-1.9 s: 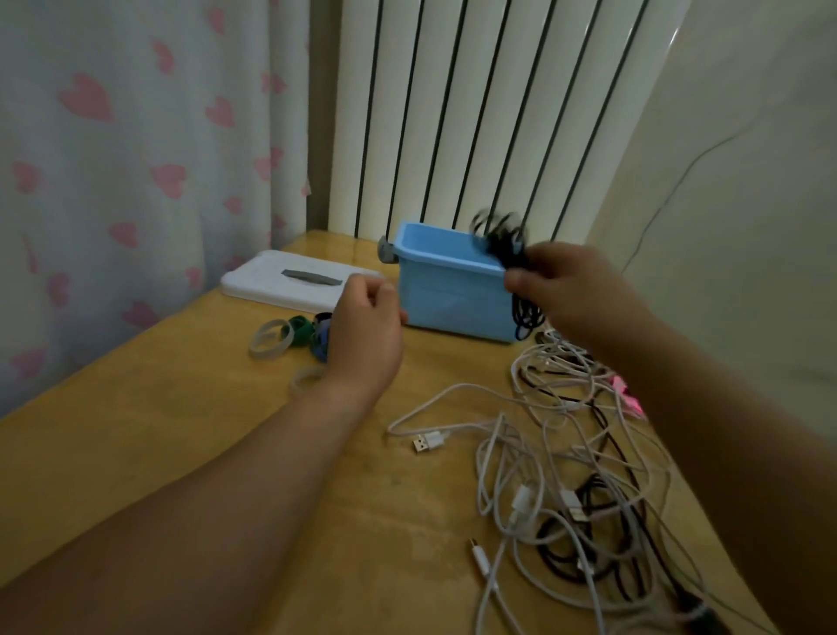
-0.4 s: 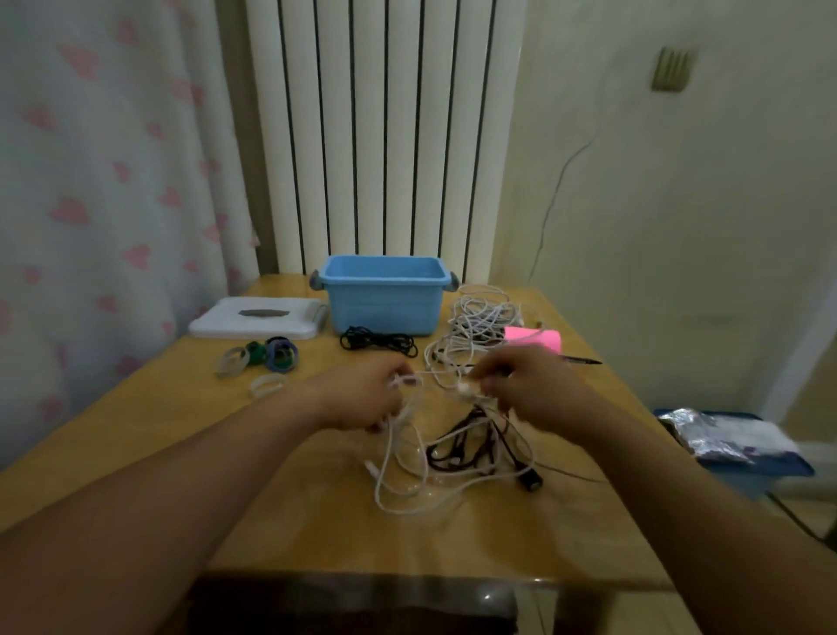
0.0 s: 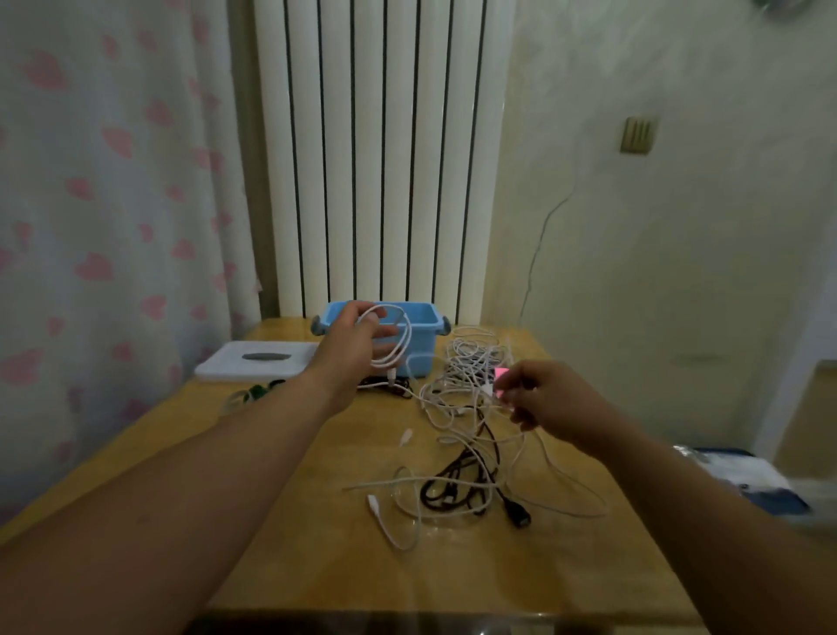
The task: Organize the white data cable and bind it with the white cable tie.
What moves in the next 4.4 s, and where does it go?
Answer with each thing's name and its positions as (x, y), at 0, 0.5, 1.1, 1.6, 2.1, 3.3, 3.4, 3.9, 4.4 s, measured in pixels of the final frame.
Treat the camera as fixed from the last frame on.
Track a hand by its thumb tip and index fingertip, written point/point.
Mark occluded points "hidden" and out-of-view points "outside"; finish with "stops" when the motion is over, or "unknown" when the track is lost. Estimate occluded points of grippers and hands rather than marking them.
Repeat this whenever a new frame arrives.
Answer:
white data cable: (403, 360) (431, 315) (394, 317) (385, 350) (392, 367) (354, 357) (346, 365) (350, 378) (391, 369)
left hand: (373, 316)/(387, 318) (385, 368)/(390, 383) (368, 265)/(378, 277) (349, 331)/(362, 341) (375, 367)/(376, 371) (334, 303)/(351, 311) (316, 301)/(333, 308) (310, 315)/(334, 327) (404, 379)/(410, 365)
right hand: (510, 395)/(499, 392) (563, 304)/(541, 291) (449, 330)/(447, 353) (433, 339)/(423, 344) (467, 277)/(454, 283) (353, 378)/(352, 380) (343, 394)/(343, 393) (401, 353)/(400, 350) (395, 357)/(398, 349)

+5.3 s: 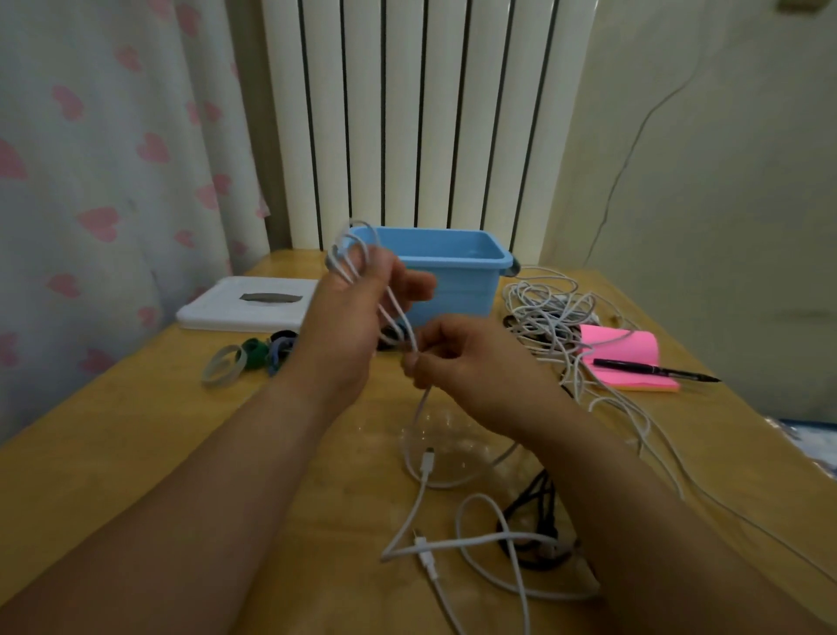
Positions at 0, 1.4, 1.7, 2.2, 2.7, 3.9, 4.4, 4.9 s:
white data cable: (377, 291) (367, 305) (398, 320) (323, 294) (433, 333) (324, 291) (427, 327) (406, 323)
left hand: (375, 255)/(406, 277) (384, 275)/(383, 302) (429, 276)/(456, 308) (325, 244)/(347, 271) (451, 346)/(447, 369) (320, 238)/(358, 276) (456, 343)/(442, 374) (436, 286)/(461, 314)
right hand: (408, 359)/(410, 357) (476, 282)/(445, 306) (418, 324)/(407, 334) (411, 369)/(433, 385) (454, 324)/(459, 318) (452, 339)/(448, 336) (458, 307)/(475, 301) (429, 329)/(417, 326)

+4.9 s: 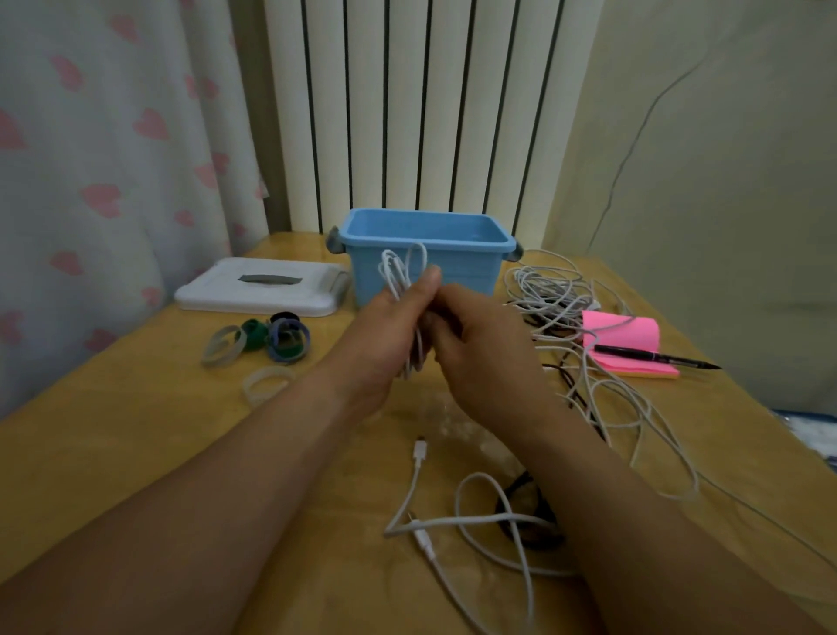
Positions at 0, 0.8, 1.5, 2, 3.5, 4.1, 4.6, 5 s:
white data cable: (408, 304) (408, 305) (402, 301) (328, 255) (405, 311) (439, 306) (482, 302) (475, 322)
left hand: (440, 267)/(463, 296) (455, 323)/(431, 342) (438, 271)/(445, 298) (332, 208)/(359, 235) (432, 281)/(446, 299) (454, 319)/(473, 324) (476, 328)/(477, 347) (488, 341)/(478, 364)
right hand: (431, 311)/(419, 308) (469, 310)/(471, 289) (449, 296)/(444, 300) (450, 318)/(454, 333) (439, 307)/(438, 299) (412, 297)/(435, 274) (459, 283)/(461, 286) (488, 251)/(464, 293)

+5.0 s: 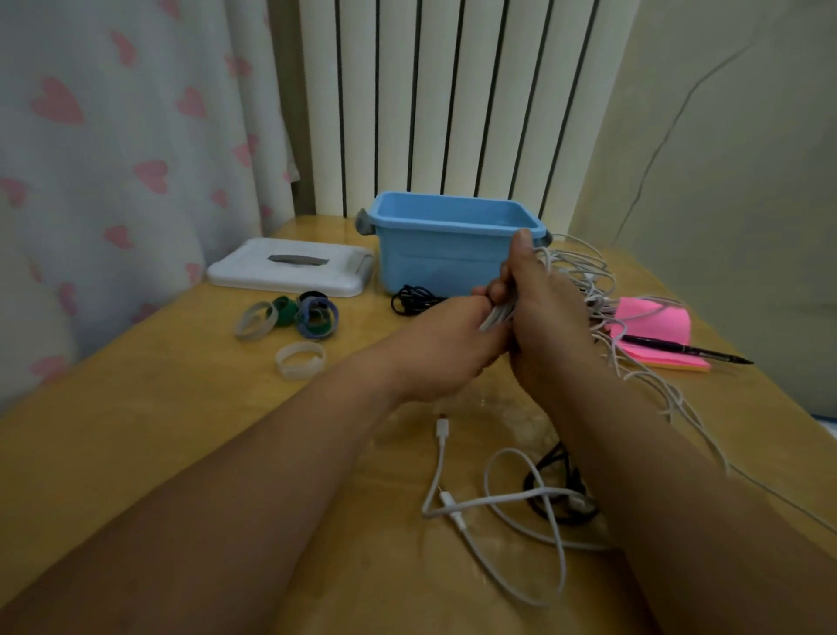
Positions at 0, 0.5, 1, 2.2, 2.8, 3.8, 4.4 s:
white data cable: (507, 304) (525, 280) (469, 248) (327, 258) (415, 275) (464, 290) (440, 268)
white cable tie: (301, 360) (301, 360) (301, 360) (384, 299) (487, 289) (446, 283) (438, 270)
left hand: (520, 323)/(509, 345) (493, 330)/(496, 347) (480, 254)/(488, 301) (340, 250)/(362, 273) (432, 274)/(437, 294) (455, 285)/(471, 325) (423, 259)/(449, 278)
right hand: (524, 232)/(497, 274) (533, 225)/(500, 270) (477, 243)/(472, 239) (399, 300)/(393, 309) (499, 275)/(494, 276) (461, 287)/(460, 314) (457, 282)/(453, 291)

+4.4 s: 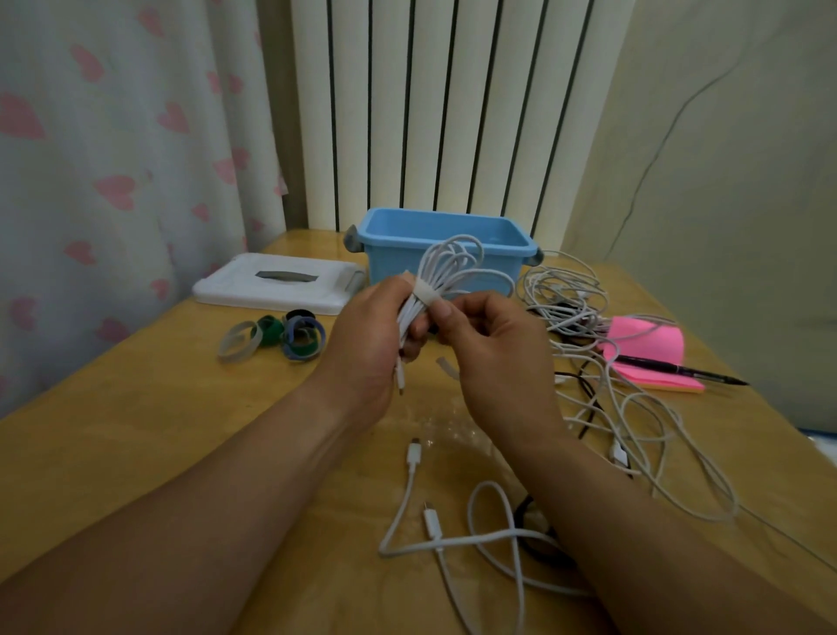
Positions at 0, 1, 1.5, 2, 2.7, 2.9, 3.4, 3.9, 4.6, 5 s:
white data cable: (426, 291) (439, 303) (459, 299) (445, 298) (452, 301) (451, 300) (462, 295) (454, 308) (435, 303) (452, 300)
white cable tie: (425, 292) (433, 299) (448, 299) (444, 298) (437, 300) (432, 300) (442, 294) (447, 299) (434, 295) (451, 295)
left hand: (409, 281)/(436, 300) (431, 280)/(464, 294) (443, 290)/(454, 306) (427, 287)/(445, 316) (441, 308)/(433, 334) (434, 304)/(440, 336) (431, 285)/(457, 315) (440, 293)/(453, 332) (419, 302)/(436, 344) (453, 316)/(446, 316)
right hand: (444, 305)/(440, 314) (442, 309)/(434, 315) (461, 303)/(456, 312) (457, 305)/(452, 309) (452, 311)/(445, 312) (450, 305)/(448, 314) (461, 300)/(455, 308) (455, 306)/(441, 313) (441, 311)/(428, 328) (461, 302)/(443, 312)

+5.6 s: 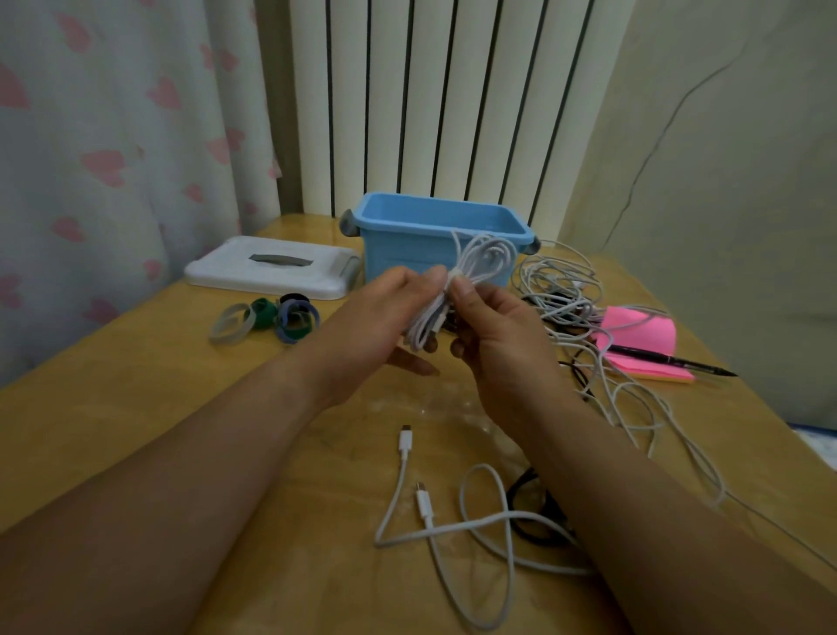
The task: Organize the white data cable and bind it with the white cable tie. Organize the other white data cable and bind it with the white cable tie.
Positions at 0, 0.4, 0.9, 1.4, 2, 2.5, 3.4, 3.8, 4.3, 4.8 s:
white data cable: (454, 281) (443, 290) (426, 325) (444, 333) (436, 317) stops
white cable tie: (452, 279) (445, 283) (421, 321) hidden hidden (424, 319) (424, 319) (424, 319) (424, 319) hidden
white data cable: (480, 524) (480, 524) (480, 524) (480, 524) (485, 438) (440, 360) (430, 386) (429, 373) (411, 358) (441, 327)
left hand: (441, 275)/(447, 308) (434, 281)/(449, 327) (411, 321)/(411, 305) (426, 336)/(436, 309) (439, 279)/(452, 318) (339, 227)/(362, 245) (413, 258)/(419, 293) (406, 259)/(440, 279) (389, 255)/(385, 270) (393, 238)/(413, 274)
right hand: (454, 283)/(439, 306) (442, 277)/(433, 299) (559, 249)/(536, 256) (484, 277)/(471, 301) (483, 292)/(482, 306) (425, 377)/(420, 379) (450, 313)/(444, 332) (465, 304)/(448, 329) (416, 345)/(400, 375) (443, 325)/(429, 349)

